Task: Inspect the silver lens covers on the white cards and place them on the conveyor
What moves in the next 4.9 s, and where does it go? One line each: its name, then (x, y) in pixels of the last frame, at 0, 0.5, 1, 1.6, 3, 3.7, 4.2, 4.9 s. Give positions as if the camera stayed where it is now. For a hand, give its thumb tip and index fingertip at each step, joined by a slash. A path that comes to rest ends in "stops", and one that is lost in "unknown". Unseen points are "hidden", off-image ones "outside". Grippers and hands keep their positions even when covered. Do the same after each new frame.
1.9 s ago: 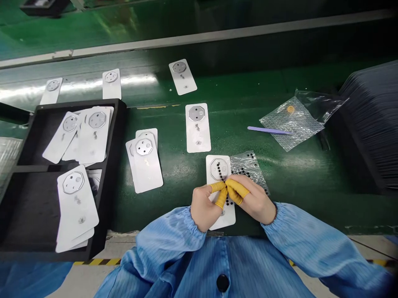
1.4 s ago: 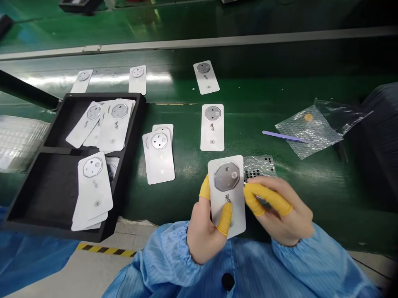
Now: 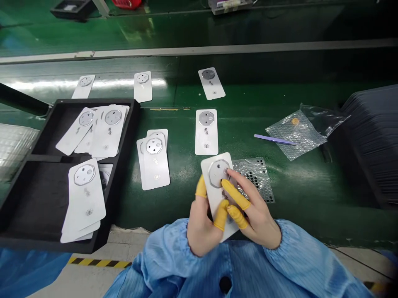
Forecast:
white card with silver lens cover: (222, 195) (221, 200) (200, 200) (223, 214) (208, 206) (228, 207) (232, 204) (234, 206)
clear film sheet with black dots: (252, 180) (252, 180) (252, 180) (249, 192) (246, 189) stops
left hand: (227, 203)/(205, 170) (225, 193)/(222, 193) (204, 188)/(200, 181) (235, 193)/(235, 191) (208, 195)/(208, 178) (227, 215)/(226, 188) (227, 216)/(231, 192) (230, 202)/(230, 187)
right hand: (231, 210)/(228, 182) (236, 208)/(233, 199) (236, 213)/(234, 191) (250, 203)/(246, 193) (243, 177)/(241, 175) (231, 209)/(223, 200) (235, 212)/(226, 200) (239, 202)/(240, 178)

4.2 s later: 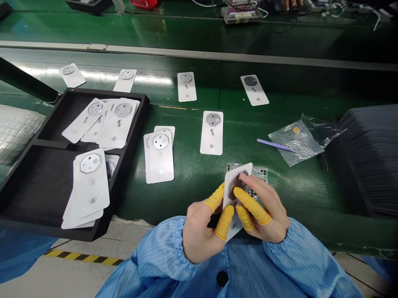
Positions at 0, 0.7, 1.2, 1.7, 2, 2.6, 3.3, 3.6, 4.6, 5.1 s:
white card with silver lens cover: (236, 201) (237, 204) (224, 199) (215, 203) (161, 158) (158, 156) stops
white card with silver lens cover: (254, 90) (254, 90) (254, 90) (254, 90) (254, 90) (273, 77) (233, 194) (233, 194) (221, 187) (233, 194)
left hand: (232, 211)/(238, 188) (236, 198)/(236, 185) (229, 180)/(228, 184) (213, 179)/(213, 186) (160, 144)/(155, 142) (188, 158)/(167, 132) (231, 189)/(229, 186) (238, 191)/(237, 190) (218, 189)/(219, 174) (233, 206)/(226, 175)
right hand: (240, 208)/(233, 195) (244, 200)/(247, 177) (235, 196)/(237, 170) (223, 196)/(213, 177) (249, 104)/(257, 93) (264, 97)/(265, 92) (247, 200)/(245, 190) (245, 193)/(240, 187) (244, 183)/(242, 181) (240, 197)/(240, 183)

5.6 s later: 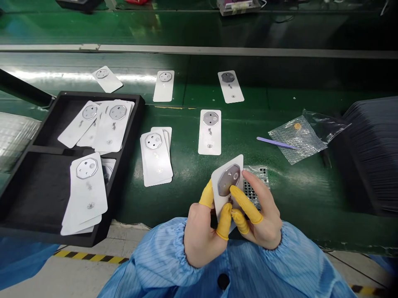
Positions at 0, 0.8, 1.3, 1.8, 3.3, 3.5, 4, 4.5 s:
white card with silver lens cover: (228, 194) (196, 184) (232, 200) (232, 200) (219, 208) (221, 208) (226, 211) (224, 202)
clear film sheet with black dots: (252, 186) (248, 188) (245, 188) (248, 185) (242, 182) stops
left hand: (232, 212)/(226, 180) (200, 187)/(200, 173) (236, 196)/(237, 191) (230, 197)/(236, 196) (213, 200)/(200, 166) (222, 208)/(222, 185) (226, 215)/(225, 185) (221, 214)/(219, 179)
right hand: (235, 213)/(234, 190) (244, 208)/(243, 190) (253, 208)/(249, 197) (239, 193)/(232, 187) (227, 193)/(217, 184) (232, 205)/(216, 196) (227, 218)/(220, 204) (227, 218)/(217, 199)

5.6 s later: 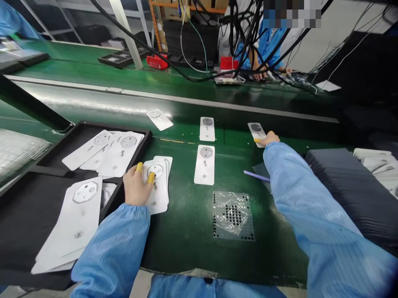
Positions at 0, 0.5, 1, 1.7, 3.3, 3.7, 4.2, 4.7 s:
white card with silver lens cover: (258, 134) (206, 197) (211, 221) (209, 219) (216, 224) (219, 223) (212, 227) (209, 244)
left hand: (154, 174)/(148, 166) (207, 198)/(177, 174) (221, 215)/(220, 214) (214, 219)/(217, 210) (224, 241)/(211, 199) (220, 219)/(221, 205) (220, 215)/(216, 225) (212, 220)/(214, 217)
right hand: (258, 135)/(263, 133) (219, 215)/(216, 195) (235, 231)/(230, 219) (226, 209)/(222, 205) (224, 240)/(216, 216) (224, 231)/(229, 211) (220, 240)/(228, 206) (241, 228)/(237, 218)

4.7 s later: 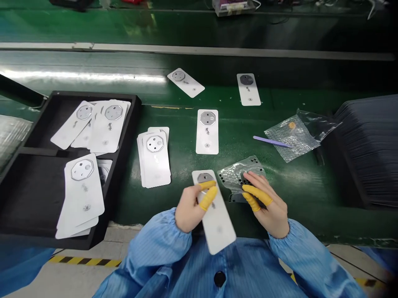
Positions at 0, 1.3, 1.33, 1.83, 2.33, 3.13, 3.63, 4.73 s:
white card with silver lens cover: (213, 211) (226, 198) (227, 198) (228, 194) (224, 199) (176, 179) (153, 159) (152, 158)
white card with silver lens cover: (249, 89) (249, 89) (249, 89) (249, 89) (249, 89) (249, 89) hidden (216, 197)
clear film sheet with black dots: (243, 179) (243, 185) (243, 185) (243, 185) (243, 185) (243, 185) (243, 185) (238, 189)
left hand: (215, 189)/(217, 186) (224, 204)/(222, 189) (225, 204)/(222, 191) (226, 205)/(224, 199) (222, 205)/(218, 212) (175, 158)/(173, 154) (161, 150)/(140, 131) (226, 184)/(227, 188)
right hand: (247, 194)/(243, 186) (228, 196)/(221, 190) (229, 197)/(222, 189) (229, 214)/(222, 192) (226, 210)/(218, 182) (246, 115)/(257, 94) unknown

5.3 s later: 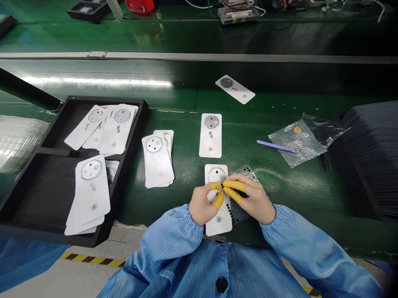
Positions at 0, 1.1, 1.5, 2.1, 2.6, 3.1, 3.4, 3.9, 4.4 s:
white card with silver lens cover: (218, 199) (203, 200) (216, 203) (212, 199) (187, 192) (217, 199) (217, 199) (219, 201) (221, 203)
left hand: (222, 194)/(226, 188) (207, 200)/(191, 171) (223, 210)/(212, 180) (222, 211)/(212, 177) (192, 188)/(194, 178) (224, 191)/(226, 189) (221, 196)/(227, 194) unknown
right hand: (229, 189)/(222, 185) (234, 184)/(232, 181) (232, 212)/(220, 198) (220, 226)/(215, 193) (238, 202)/(233, 189) (242, 201)/(237, 192) (231, 194)/(222, 188) (236, 181)/(234, 176) (233, 209)/(223, 196)

